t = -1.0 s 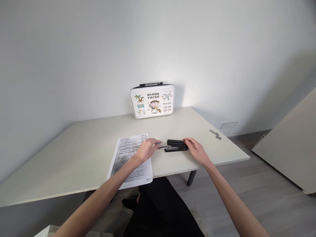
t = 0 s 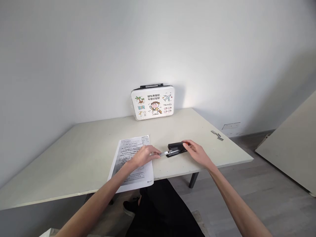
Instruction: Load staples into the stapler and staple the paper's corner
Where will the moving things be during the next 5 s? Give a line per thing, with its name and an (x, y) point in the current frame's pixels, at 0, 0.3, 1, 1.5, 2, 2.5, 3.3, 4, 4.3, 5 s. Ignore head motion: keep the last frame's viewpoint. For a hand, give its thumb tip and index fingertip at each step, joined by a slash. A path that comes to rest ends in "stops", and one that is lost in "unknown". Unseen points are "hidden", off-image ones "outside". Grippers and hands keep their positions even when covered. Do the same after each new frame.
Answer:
printed paper sheets: (132, 163) (132, 163) (132, 162) (140, 169) (149, 172) (154, 173) stops
left hand: (162, 156)/(162, 154) (172, 158)/(170, 150) (152, 185)/(153, 160) (152, 189)/(162, 171) (161, 177)/(163, 160) (170, 177)/(173, 162) stops
right hand: (184, 144)/(181, 144) (182, 146)/(179, 143) (180, 150)/(180, 145) (180, 150)/(181, 147) (181, 151)/(181, 148) (179, 141)/(179, 143) (162, 140)/(164, 146) (162, 140)/(165, 147) stops

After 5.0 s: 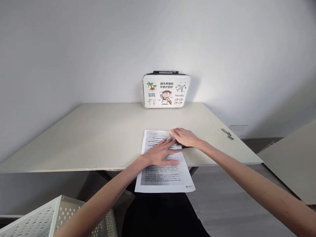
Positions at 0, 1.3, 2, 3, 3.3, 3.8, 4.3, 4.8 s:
black stapler with orange button: (182, 143) (189, 139) (185, 141) stops
printed paper sheets: (163, 159) (162, 160) (152, 158) (168, 151) (161, 152) (181, 146) (212, 130) (206, 134)
left hand: (179, 166)/(184, 152) (179, 165)/(184, 151) (154, 160)/(160, 148) (161, 176)/(181, 161) (167, 184)/(180, 168) (146, 166)/(151, 149) (140, 150)/(141, 143) (140, 150)/(141, 143)
right hand: (171, 132)/(171, 136) (171, 137)/(168, 133) (191, 144)/(189, 138) (181, 158)/(173, 147) (182, 157)/(172, 151) (218, 148)/(206, 145) (236, 144)/(235, 143) (216, 142)/(213, 137)

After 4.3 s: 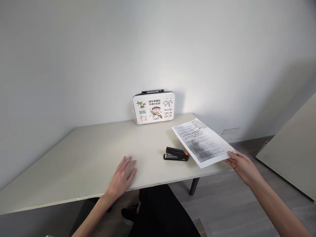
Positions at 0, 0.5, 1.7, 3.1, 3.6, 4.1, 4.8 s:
black stapler with orange button: (176, 155) (176, 155) (157, 153) (153, 163) (158, 159) (152, 152) (131, 136)
printed paper sheets: (201, 140) (196, 145) stops
left hand: (135, 170)/(136, 162) (134, 169)/(136, 161) (135, 170)/(137, 163) (138, 155)/(143, 150) (138, 156)/(140, 153) (140, 162)/(142, 154) (125, 161)/(129, 156)
right hand: (225, 151)/(225, 150) (206, 151)/(203, 146) (162, 151)/(158, 148) (164, 166)/(153, 168) (172, 162)/(161, 159) (155, 155)/(156, 150) (133, 137)/(133, 133)

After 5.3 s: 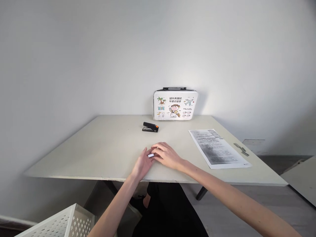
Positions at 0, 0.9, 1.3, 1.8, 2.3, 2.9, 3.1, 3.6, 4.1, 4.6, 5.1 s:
printed paper sheets: (216, 147) (216, 147) (216, 147) (217, 145) (214, 144) (213, 145) (206, 148) (159, 160) (155, 157) stops
bunch of staple strips: (241, 149) (241, 149) (241, 149) (241, 149) (241, 149) (241, 149) (241, 149) (241, 149) (241, 149) (233, 142) (190, 132)
left hand: (148, 147)/(157, 147) (150, 147)/(154, 146) (151, 147)/(154, 146) (151, 146)/(154, 146) (149, 147)/(152, 148) (146, 152)/(147, 152) (146, 153)/(147, 153) (152, 161)/(150, 154) (149, 158)/(150, 154) (149, 158)/(151, 156) (149, 159)/(151, 158)
right hand: (154, 157)/(151, 155) (238, 145)/(241, 146) (218, 156)/(217, 150) (219, 154)/(218, 148) (227, 156)/(229, 151) (230, 161)/(230, 155) (224, 163)/(222, 158) (173, 176)/(172, 166) (233, 158)/(246, 152) (224, 141)/(232, 137) (188, 133)/(188, 129)

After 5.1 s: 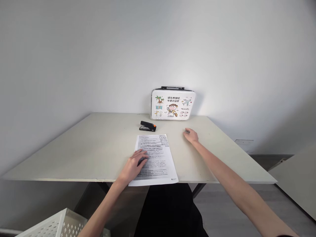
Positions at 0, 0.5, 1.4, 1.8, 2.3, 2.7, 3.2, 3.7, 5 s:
black stapler with orange button: (148, 126) (148, 126) (148, 126) (148, 126) (148, 126) (148, 126) (149, 125) (148, 123) (186, 146)
printed paper sheets: (153, 158) (153, 158) (152, 154) (151, 154) (151, 154) (151, 154) (151, 154) (151, 154) (139, 152)
bunch of staple strips: (187, 132) (163, 130) (160, 130) stops
left hand: (147, 159)/(149, 158) (147, 160)/(150, 160) (146, 155)/(149, 155) (146, 156)/(148, 154) (146, 156)/(146, 151) (144, 149)/(140, 142) (147, 126)/(150, 122) (146, 124)/(148, 122) (152, 149)/(151, 139)
right hand: (184, 133)/(184, 129) (164, 122)/(159, 128) (168, 121)/(161, 124) (178, 128)/(173, 130) (186, 134)/(182, 137) (182, 136)/(189, 141) (185, 137)/(194, 140) (184, 137)/(193, 140) (185, 136)/(188, 144)

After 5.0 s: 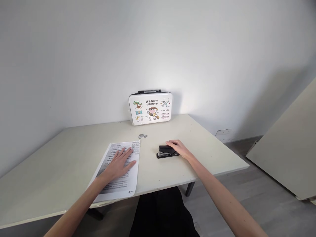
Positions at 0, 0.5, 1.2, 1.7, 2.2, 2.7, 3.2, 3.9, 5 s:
bunch of staple strips: (143, 136) (137, 137) (127, 139) stops
left hand: (135, 162)/(134, 150) (152, 139)/(151, 134) (142, 144)/(142, 136) (160, 158)/(161, 153) (161, 155)/(158, 154) (162, 155)/(159, 153) (153, 156)/(150, 155) (132, 140)/(131, 142) (142, 134)/(143, 136)
right hand: (166, 142)/(170, 149) (166, 141)/(170, 148) (168, 138)/(166, 143) (170, 138)/(169, 138) stops

